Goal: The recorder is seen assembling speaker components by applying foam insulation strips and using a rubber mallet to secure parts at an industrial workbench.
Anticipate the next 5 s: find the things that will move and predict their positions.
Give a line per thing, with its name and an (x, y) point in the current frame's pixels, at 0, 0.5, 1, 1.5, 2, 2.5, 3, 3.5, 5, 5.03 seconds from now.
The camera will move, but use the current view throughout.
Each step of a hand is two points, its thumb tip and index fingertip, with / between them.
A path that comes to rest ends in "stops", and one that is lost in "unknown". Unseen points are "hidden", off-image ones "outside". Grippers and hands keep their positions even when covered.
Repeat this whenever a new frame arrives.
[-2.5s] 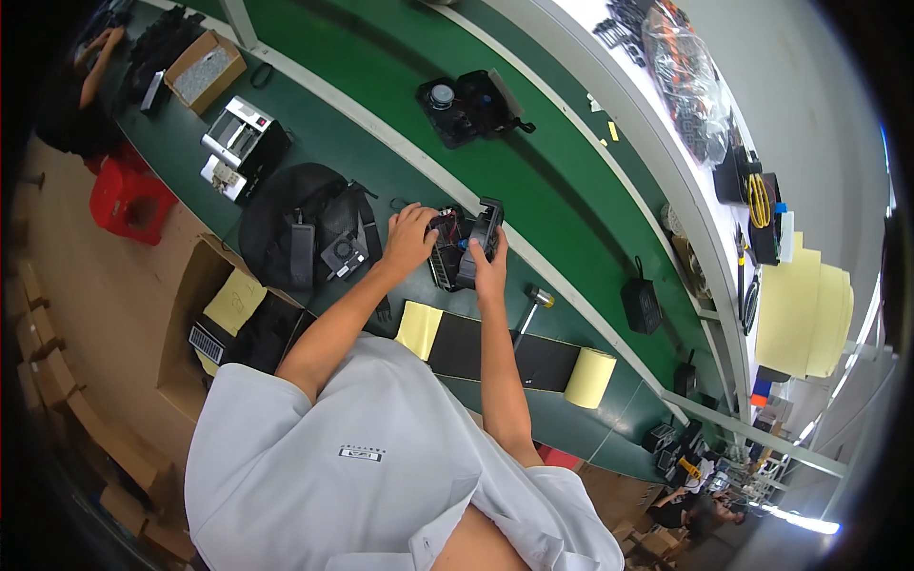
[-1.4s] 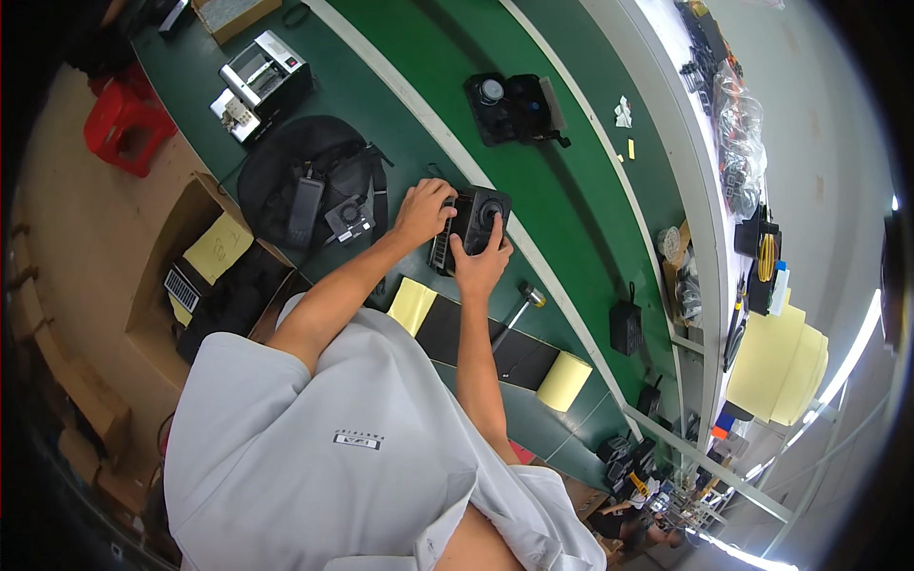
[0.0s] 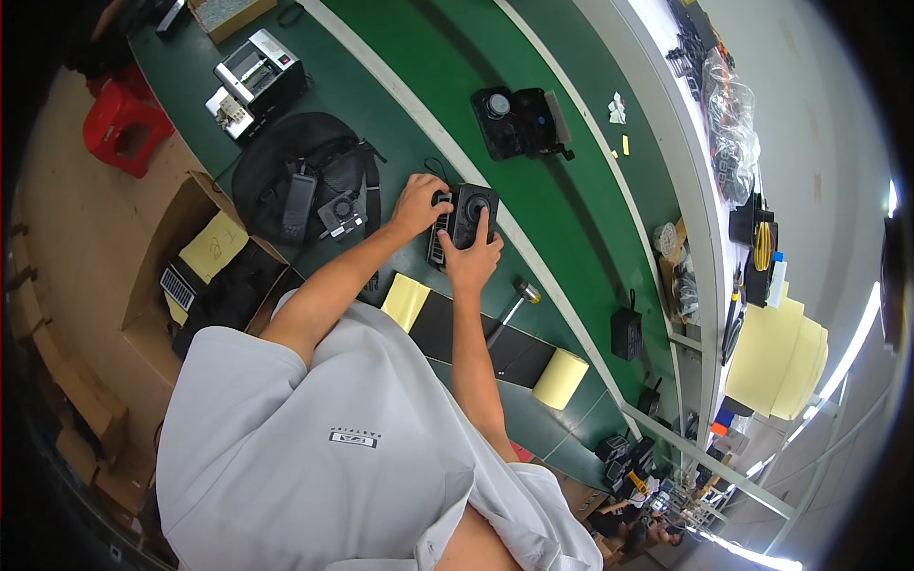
black portable speaker: (464, 224) (462, 223) (465, 229) (461, 227) (466, 268) (467, 282) (484, 283) (459, 273) (619, 275) (617, 276)
left hand: (448, 207)/(445, 189) (448, 207)/(446, 190) (435, 196)/(442, 192) (433, 200)/(434, 196) (452, 225)/(438, 223) (429, 248)/(420, 243) (461, 248)/(457, 238) (433, 242)/(419, 237) (486, 161)/(497, 156) (499, 161)/(511, 158)
right hand: (442, 236)/(488, 208) (440, 235)/(485, 208) (441, 246)/(482, 212) (440, 222)/(459, 188) (495, 251)/(493, 260) (469, 284)/(464, 287) (470, 261)/(461, 262) (441, 249)/(433, 256) (584, 264)/(611, 253) (589, 265)/(613, 255)

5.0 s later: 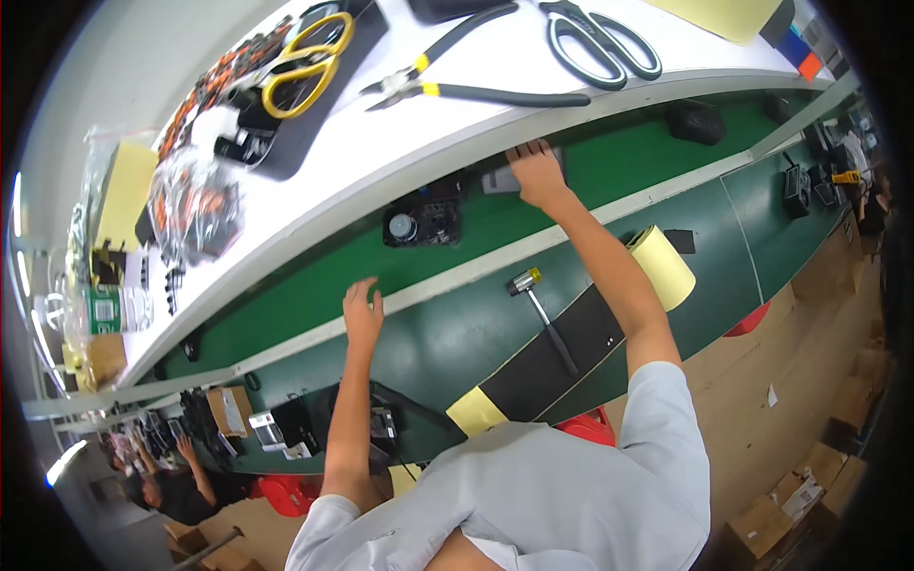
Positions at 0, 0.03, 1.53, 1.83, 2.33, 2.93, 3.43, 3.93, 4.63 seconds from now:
black portable speaker: (520, 171) (527, 168) (559, 198) stops
black portable speaker: (424, 217) (424, 217) (410, 341) (417, 343) (418, 355) (414, 357) (414, 357) (425, 347) (413, 353)
thin black foam strip: hidden hidden hidden hidden (523, 426) (465, 389) (467, 367) (456, 375) hidden
left hand: (374, 293)/(372, 281) (377, 279)/(377, 266) (417, 353)/(404, 356) (423, 354)/(414, 355) (413, 376)/(414, 370) (471, 417)/(473, 409) (452, 386)/(448, 384) (441, 378)/(439, 375) (403, 352)/(403, 337)
right hand: (523, 186)/(512, 151) (530, 177)/(518, 145) (514, 415)/(523, 399) (527, 425)/(509, 416) (520, 428)/(523, 422) (461, 374)/(468, 366) (479, 361)/(494, 349) (470, 321)/(448, 328) (420, 351)/(428, 317)

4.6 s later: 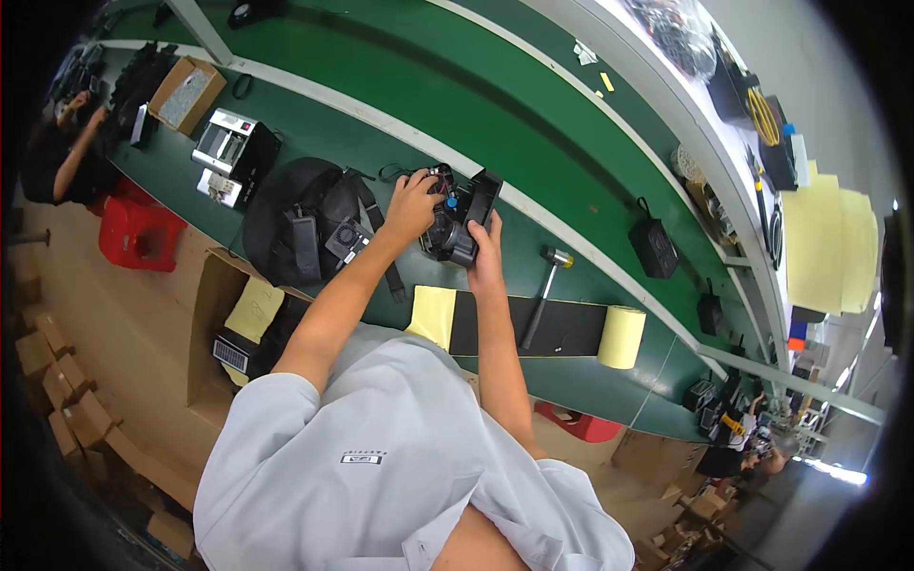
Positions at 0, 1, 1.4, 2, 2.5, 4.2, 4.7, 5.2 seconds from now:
black portable speaker: (457, 217) (436, 199) (432, 199) (435, 199) (432, 203) (455, 231) (450, 229) (449, 256)
left hand: (429, 206)/(443, 196) (430, 206)/(417, 176) (429, 205)/(413, 172) (407, 181)/(414, 169) (413, 192)/(411, 189) (443, 212)/(432, 213) (446, 223)/(428, 227) (435, 225)/(431, 218)
right hand: (471, 221)/(487, 206) (437, 222)/(459, 185) (433, 223)/(454, 185) (436, 229)/(451, 187) (428, 200)/(440, 160) (467, 219)/(465, 220) (462, 236)/(461, 244) (426, 252)/(432, 218)

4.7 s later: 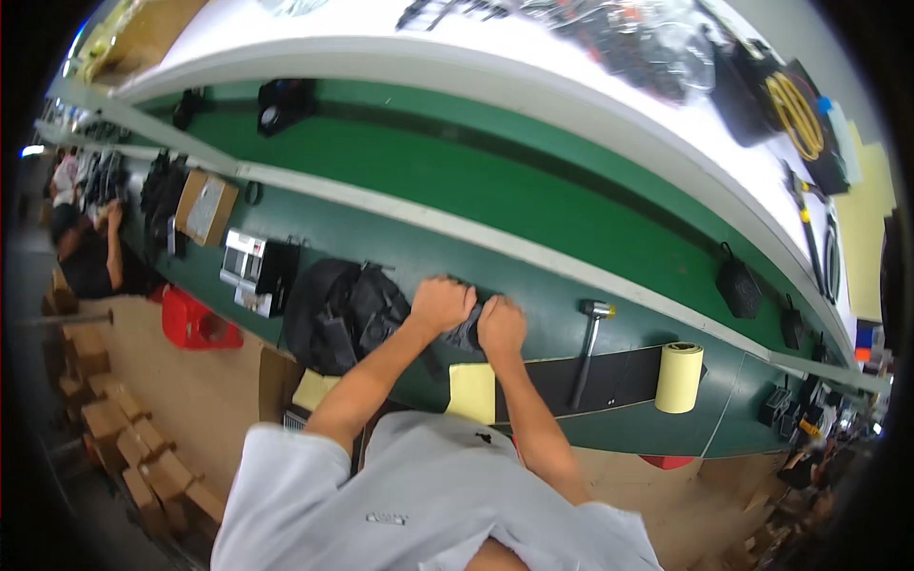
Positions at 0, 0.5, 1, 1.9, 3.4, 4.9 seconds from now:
black portable speaker: (466, 317) (466, 345) (566, 187) (598, 214) stops
thin black foam strip: hidden hidden hidden hidden (494, 384) (530, 414)
left hand: (472, 299)/(457, 305) (458, 306)/(454, 299) (394, 359)/(392, 344) (470, 386)/(465, 373) (470, 376)/(471, 360) (442, 275)/(440, 274)
right hand: (492, 307)/(494, 313) (456, 332)/(462, 292) (560, 214)/(572, 171) (495, 374)/(502, 374) (505, 408)/(488, 388) (540, 389)/(539, 394)

